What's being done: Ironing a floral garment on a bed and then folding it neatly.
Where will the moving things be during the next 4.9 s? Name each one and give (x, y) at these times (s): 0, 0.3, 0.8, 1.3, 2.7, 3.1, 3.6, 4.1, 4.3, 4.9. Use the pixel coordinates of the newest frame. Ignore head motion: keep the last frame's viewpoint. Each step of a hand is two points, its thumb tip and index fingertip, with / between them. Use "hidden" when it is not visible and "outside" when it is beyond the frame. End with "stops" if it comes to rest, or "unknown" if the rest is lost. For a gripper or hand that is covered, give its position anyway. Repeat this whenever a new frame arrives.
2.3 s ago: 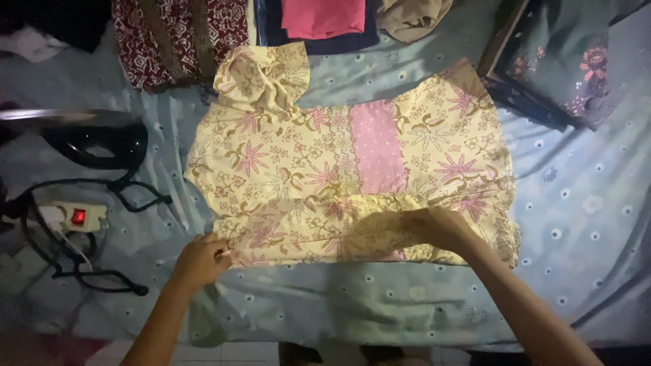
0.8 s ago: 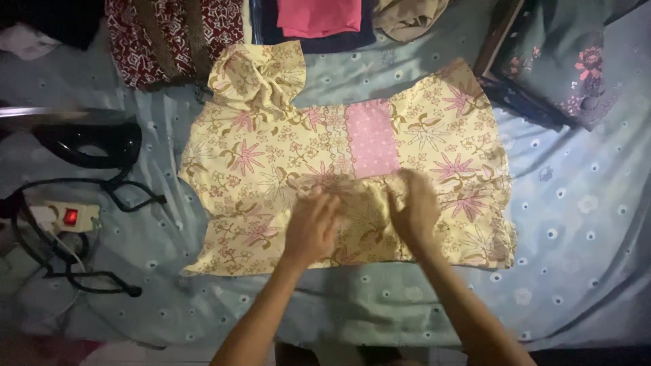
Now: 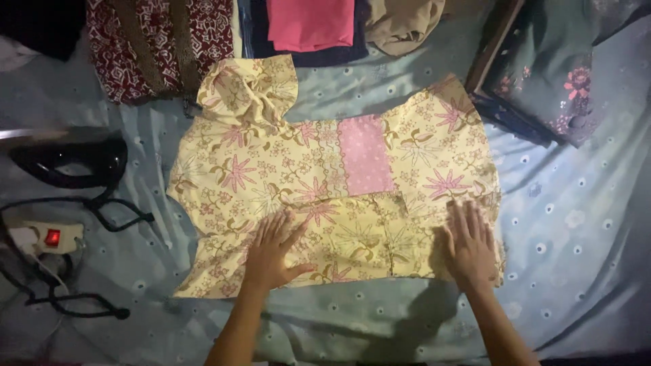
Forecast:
yellow floral garment: (338, 200) (338, 200) (338, 200) (329, 189) (331, 215) (333, 219) stops
left hand: (315, 268)/(305, 221) (313, 267)/(304, 220) (299, 238)/(295, 205) (263, 99)/(258, 54) (245, 212)/(232, 206) (242, 181)/(201, 152) (242, 199)/(239, 183) (244, 208)/(232, 195) (247, 203)/(233, 186) (230, 185)/(222, 192)
right hand: (444, 230)/(456, 202) (458, 237)/(477, 210) (461, 222)/(474, 202) (399, 107)/(390, 80) (446, 196)/(456, 169) (408, 174)/(427, 144) (283, 269)/(269, 249) (334, 205)/(335, 204) (364, 179)/(372, 179) (381, 196)/(378, 186)

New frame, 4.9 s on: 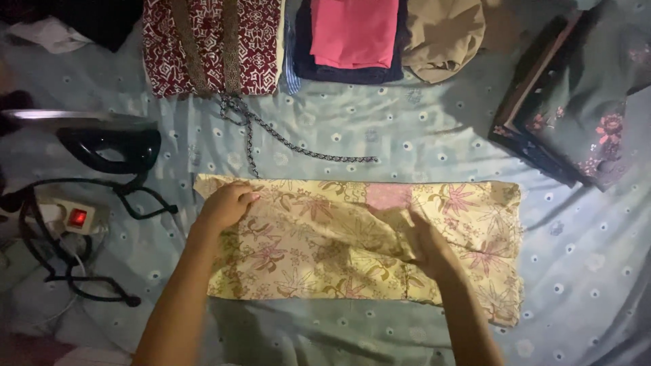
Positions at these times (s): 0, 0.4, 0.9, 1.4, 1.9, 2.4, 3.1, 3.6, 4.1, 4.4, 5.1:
left hand: (258, 194)/(249, 200) (251, 193)/(246, 194) (249, 195)/(246, 195) (251, 205)/(246, 201) (253, 199)/(245, 200) (246, 194)/(244, 197) (252, 194)/(243, 184) (297, 254)/(284, 217) (264, 219)/(266, 211) (241, 212)/(236, 201) (327, 273)/(332, 251)
right hand: (409, 225)/(405, 213) (409, 216)/(403, 216) (402, 203)/(428, 170) (388, 189)/(394, 180) (384, 174)/(390, 171) (421, 229)/(416, 217) (419, 218)/(399, 216) (408, 244)/(404, 236) (413, 231)/(407, 224) (417, 227)/(424, 200) (363, 223)/(368, 207)

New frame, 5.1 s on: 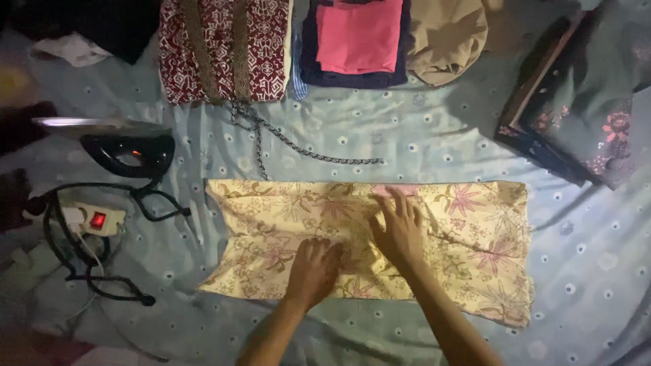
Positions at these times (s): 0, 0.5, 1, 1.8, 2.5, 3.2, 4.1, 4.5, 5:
black corded clothes iron: (119, 145) (119, 145) (119, 145) (119, 145) (119, 145) (119, 145) (65, 143) (48, 133) (125, 242)
left hand: (335, 265)/(339, 243) (339, 245)/(328, 228) (324, 235)/(327, 223) (298, 212)/(265, 178) (352, 250)/(330, 188) (278, 194)/(244, 174) (98, 182)/(90, 173) (81, 158)/(81, 152) outside/(40, 270)
right hand: (370, 216)/(375, 200) (379, 188)/(379, 175) (377, 180)/(382, 180) (357, 241)/(376, 191) (391, 248)/(407, 207) (379, 220)/(400, 190) (88, 173)/(122, 157) (88, 157)/(100, 149) (198, 231)/(218, 214)

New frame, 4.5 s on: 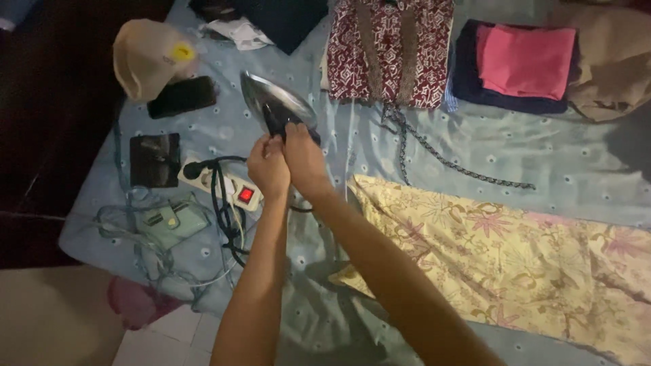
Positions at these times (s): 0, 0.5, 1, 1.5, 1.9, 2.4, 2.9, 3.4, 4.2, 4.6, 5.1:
black corded clothes iron: (279, 112) (387, 198) (467, 238) (549, 261) (599, 252) (615, 246) outside (596, 290) outside (515, 251) (501, 236)
left hand: (274, 138)/(270, 134) (252, 211)/(284, 220) (379, 205)/(374, 181) (374, 221)/(380, 179) (366, 226)/(377, 177) (467, 224)/(436, 182) (465, 220)/(429, 178) (429, 207)/(397, 178) (408, 198)/(386, 173) (408, 204)/(389, 175) (391, 207)/(365, 169)
right hand: (282, 138)/(289, 133) (409, 211)/(426, 199) (467, 239)/(457, 229) (542, 248)/(549, 247) (613, 229)/(621, 234) (631, 233)/(636, 233) outside (630, 289)/(629, 275) outside (512, 246)/(514, 246) (507, 226)/(504, 216)

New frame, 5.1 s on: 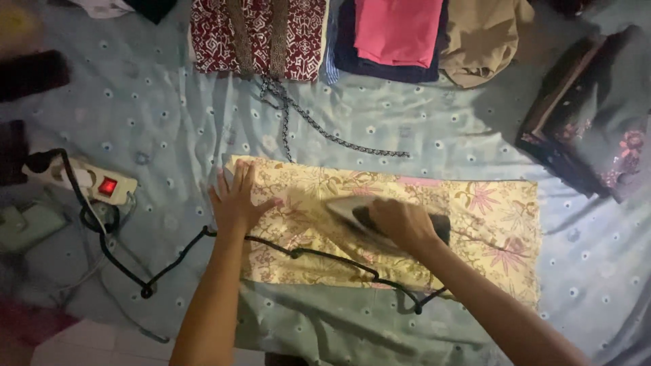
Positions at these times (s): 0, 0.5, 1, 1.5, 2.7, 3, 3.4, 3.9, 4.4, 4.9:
black corded clothes iron: (384, 224) (467, 225) (526, 241) (348, 216) (325, 262) (312, 262) (302, 272) (318, 269) (301, 272) (314, 269)
left hand: (281, 204)/(251, 163) (330, 194)/(315, 164) (320, 205)/(295, 179) (272, 212)/(241, 180) (236, 258)/(217, 257) (219, 253)/(217, 265) (211, 248)/(215, 249) (213, 260)/(219, 264) (201, 264)/(199, 268) (232, 253)/(221, 253)
right hand: (384, 216)/(382, 207) (483, 211)/(485, 204) (551, 212)/(548, 231) (346, 218)/(347, 205) (307, 266)/(309, 256) (302, 259)/(306, 251) (284, 277)/(285, 268) (311, 264)/(303, 247) (284, 268)/(288, 258) (298, 267)/(300, 257)

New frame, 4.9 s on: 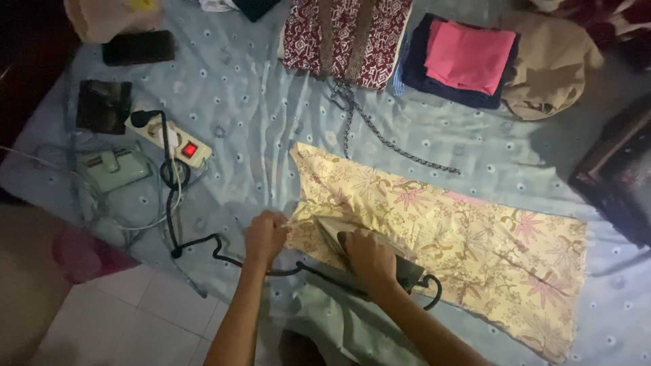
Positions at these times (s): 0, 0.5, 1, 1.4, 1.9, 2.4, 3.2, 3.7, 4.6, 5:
yellow floral garment: (431, 244) (431, 244) (431, 244) (431, 244) (431, 244) (431, 244) (431, 244) (431, 244) (427, 233) (418, 233)
black corded clothes iron: (364, 256) (348, 249) (262, 101) (236, 96) (234, 99) (231, 104) stops
left hand: (290, 229)/(280, 227) (267, 235)/(250, 244) (141, 132)/(148, 148) (137, 171)/(143, 180) (208, 155)/(160, 139) (306, 184)/(282, 159) (454, 279)/(448, 240) (464, 229)/(464, 208) (494, 245)/(509, 234) (467, 238)/(483, 216)
right hand: (351, 250)/(354, 242) (343, 234)/(343, 225) (248, 104)/(263, 102) (224, 118)/(242, 104) (229, 123)/(253, 106) (340, 166)/(354, 155) (483, 246)/(493, 232) (528, 231)/(531, 219) (541, 278)/(546, 264) (534, 282)/(537, 269)

